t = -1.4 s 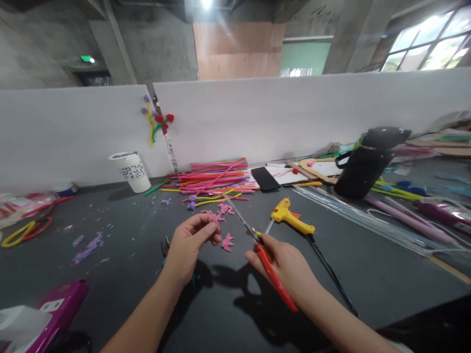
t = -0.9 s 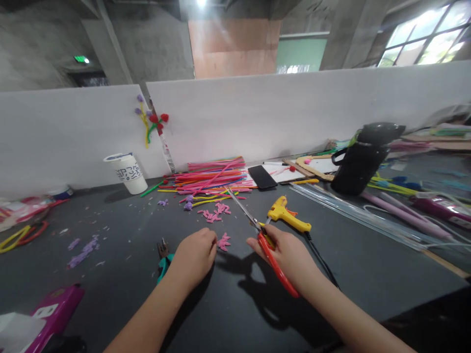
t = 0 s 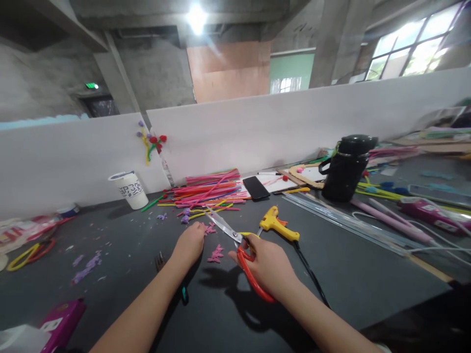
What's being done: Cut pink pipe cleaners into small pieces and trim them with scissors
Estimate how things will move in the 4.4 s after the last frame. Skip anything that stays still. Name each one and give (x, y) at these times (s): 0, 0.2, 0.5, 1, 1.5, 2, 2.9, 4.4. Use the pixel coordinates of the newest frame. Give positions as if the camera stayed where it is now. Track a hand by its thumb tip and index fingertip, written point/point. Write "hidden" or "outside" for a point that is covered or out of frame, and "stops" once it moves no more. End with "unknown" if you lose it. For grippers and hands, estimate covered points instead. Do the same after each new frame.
red and yellow handled scissors: (241, 244) (243, 243) (240, 242) (241, 242) (238, 245) (239, 243) (236, 243) (230, 254)
small pink pipe cleaner piece: (210, 229) (209, 229) (209, 229) (211, 229) (224, 256) (225, 256) (224, 254) (192, 230)
left hand: (202, 233)/(206, 234) (202, 233)/(205, 235) (204, 232)/(207, 232) (208, 232)/(208, 237) (226, 255)/(227, 259) (225, 260)/(228, 260) (224, 260)/(226, 261) (196, 232)/(198, 233)
right hand: (236, 250)/(246, 250) (236, 251)/(246, 249) (234, 249)/(244, 248) (236, 248)/(246, 249) (230, 257)/(232, 259) (231, 253)/(234, 256) (232, 254)/(233, 257) (227, 266)/(240, 261)

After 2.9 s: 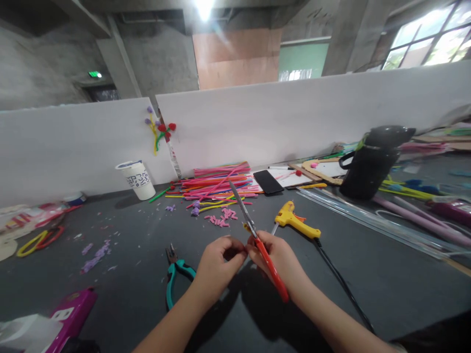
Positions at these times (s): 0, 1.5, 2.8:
red and yellow handled scissors: (257, 238) (249, 250) (248, 251)
small pink pipe cleaner piece: (246, 249) (212, 222) (212, 224)
left hand: (244, 256)/(246, 257) (215, 225)/(217, 225) (214, 224)/(215, 223)
right hand: (252, 250)/(254, 253) (248, 262)/(260, 258) (244, 264)/(260, 261)

